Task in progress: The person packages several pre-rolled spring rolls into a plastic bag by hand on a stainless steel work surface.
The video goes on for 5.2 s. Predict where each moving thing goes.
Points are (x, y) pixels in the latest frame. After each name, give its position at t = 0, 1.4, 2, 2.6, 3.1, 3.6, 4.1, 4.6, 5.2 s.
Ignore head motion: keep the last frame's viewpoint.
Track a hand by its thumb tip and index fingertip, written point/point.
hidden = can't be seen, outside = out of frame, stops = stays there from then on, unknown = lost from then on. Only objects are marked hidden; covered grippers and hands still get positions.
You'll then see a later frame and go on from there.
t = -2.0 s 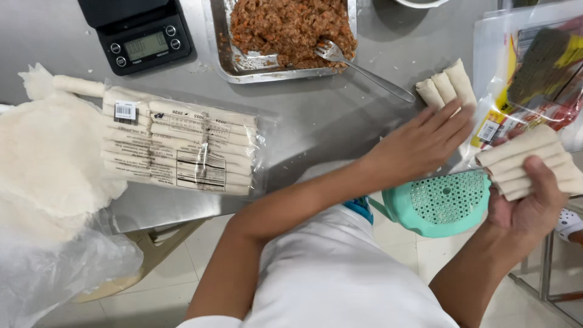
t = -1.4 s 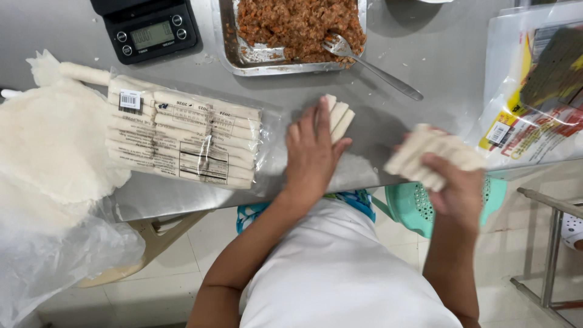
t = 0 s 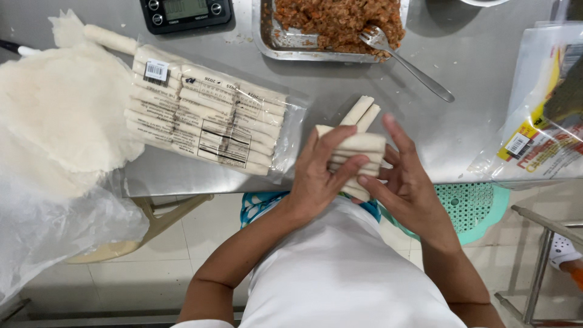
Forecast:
clear printed bag full of spring rolls: (211, 114) (205, 117) (209, 106) (210, 104) (210, 109) (208, 111) (202, 111) stops
bunch of spring rolls: (351, 159) (275, 129) (257, 113) stops
pair of spring rolls: (361, 114) (361, 114) (361, 114) (361, 114) (385, 145) (301, 172) (289, 159) (272, 177) (272, 172)
left hand: (364, 161)/(350, 126) (286, 141)/(288, 136) (292, 166)/(264, 123) (288, 145)/(274, 121) (371, 154)/(387, 132) (268, 181)/(257, 163) (269, 185)/(256, 189) (268, 188)/(262, 191) (269, 184)/(264, 184)
right hand: (364, 180)/(389, 120) (287, 158)/(298, 126) (265, 137)/(276, 98) (305, 148)/(305, 102) (384, 156)/(382, 124) (312, 174)/(303, 159) (295, 154)/(291, 141) (283, 174)/(277, 166) (287, 184)/(272, 161)

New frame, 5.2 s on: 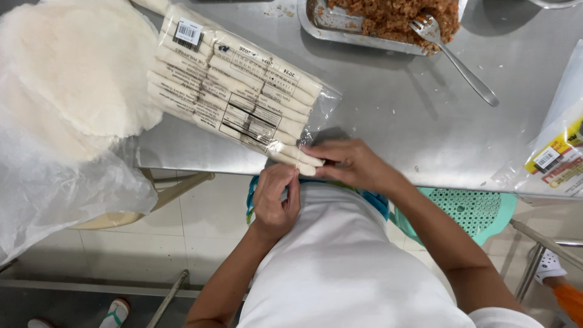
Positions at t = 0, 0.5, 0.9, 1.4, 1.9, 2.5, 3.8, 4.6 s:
clear printed bag full of spring rolls: (237, 82) (236, 83) (236, 86) (234, 84) (233, 82) (236, 86) (243, 192) (387, 183)
pair of spring rolls: (297, 159) (287, 156) (279, 155) (272, 151) (258, 143) hidden hidden hidden
left hand: (297, 170)/(294, 170) (299, 176)/(297, 179) (295, 172)/(293, 172) (291, 171)/(291, 171) (297, 166)/(295, 172) (254, 132)/(246, 94) (155, 262)/(127, 297) (347, 215)/(362, 136)
right hand: (312, 173)/(300, 148) (303, 163)/(304, 160) (301, 163)/(293, 159) (298, 156)/(286, 153) (283, 157)/(268, 145) (290, 144)/(283, 138) (343, 180)/(322, 138) (497, 190)/(499, 160)

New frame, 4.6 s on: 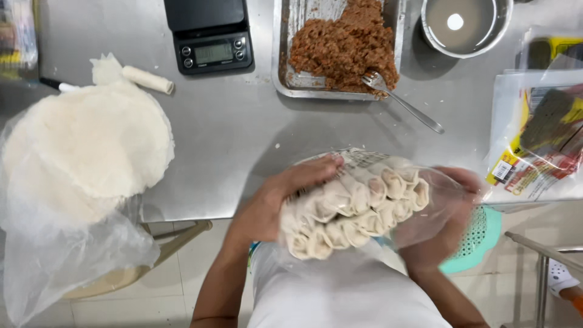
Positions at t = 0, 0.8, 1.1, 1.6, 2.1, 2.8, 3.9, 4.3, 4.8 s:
clear printed bag full of spring rolls: (355, 205) outside outside outside hidden hidden hidden hidden hidden
clear bag with yellow and red label: (537, 141) (537, 141) (537, 141) (537, 141) (542, 139) (342, 179) (219, 157) (216, 151) (246, 170)
left hand: (330, 237)/(329, 170) (360, 186)/(362, 168) (333, 187)/(339, 172) (335, 186)/(340, 171) (330, 184)/(339, 172) (304, 203)/(339, 174) (278, 183)/(263, 189) (273, 175)/(272, 170) (307, 192)/(306, 188)
right hand: (445, 201)/(445, 176) (543, 211)/(541, 195) unknown

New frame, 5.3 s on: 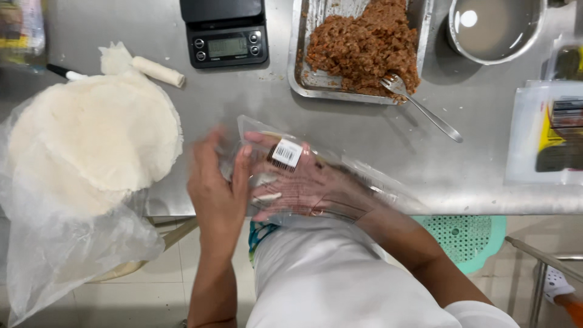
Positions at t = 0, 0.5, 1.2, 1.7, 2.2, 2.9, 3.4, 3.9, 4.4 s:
clear bag with yellow and red label: (314, 178) (246, 156) stops
bunch of six spring rolls: hidden hidden hidden outside outside (393, 141) (403, 160) (444, 174) (429, 167)
bunch of three spring rolls: hidden hidden hidden hidden hidden (394, 153) (398, 133) stops
row of three spring rolls: hidden hidden hidden hidden hidden (387, 149) (391, 136) stops
left hand: (246, 148)/(221, 135) (185, 77)/(176, 61) outside unknown
right hand: (310, 142)/(248, 135) (471, 87)/(468, 86) outside outside outside (398, 149)/(416, 121) (400, 174)/(419, 136) (443, 159)/(430, 140) (412, 155)/(413, 132)

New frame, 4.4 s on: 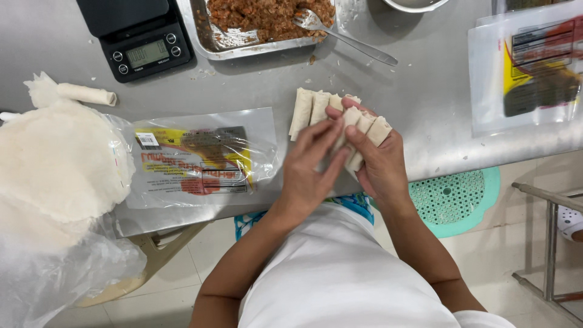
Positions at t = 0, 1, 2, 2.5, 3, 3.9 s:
bunch of six spring rolls: (364, 137) (363, 136) (364, 140) (356, 134) (335, 142) (340, 150)
left hand: (346, 148)/(341, 120) (319, 126)/(312, 96) (306, 117)/(296, 95) (300, 123)/(294, 95) (297, 137)/(301, 110) (261, 195)/(257, 188)
right hand: (345, 128)/(346, 102) (335, 130)/(346, 105) (346, 137)/(358, 106) (340, 130)/(353, 99) (324, 140)/(326, 120) (351, 166)/(363, 124)

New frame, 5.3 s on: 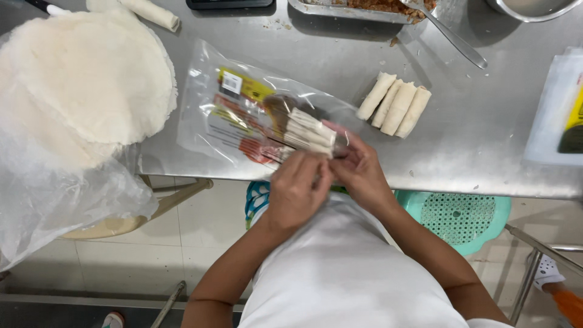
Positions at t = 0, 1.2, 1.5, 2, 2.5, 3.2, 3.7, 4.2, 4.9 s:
clear bag with yellow and red label: (260, 114) (285, 123) (277, 120) (277, 120) (277, 120) (277, 120) (277, 120) (266, 130) (284, 125)
bunch of six spring rolls: (310, 135) (263, 87) (257, 95) stops
bunch of three spring rolls: (401, 108) (401, 108) (401, 108) (420, 118) (464, 135) (438, 132) (409, 183) (344, 145) (297, 174)
left hand: (325, 163)/(328, 160) (291, 108)/(285, 72) (349, 111)/(357, 75) (412, 134)/(415, 99) (433, 138)/(438, 117) (419, 140)/(422, 102) (390, 207)/(419, 159) (336, 187)/(356, 172) (235, 134)/(248, 113)
right hand: (323, 166)/(328, 128) (310, 169)/(299, 129) (433, 103)/(445, 78) (421, 130)/(443, 97) (472, 118)/(462, 101) (431, 115)/(427, 106) (425, 190)/(419, 157) (361, 161)/(368, 138) (307, 184)/(303, 153)

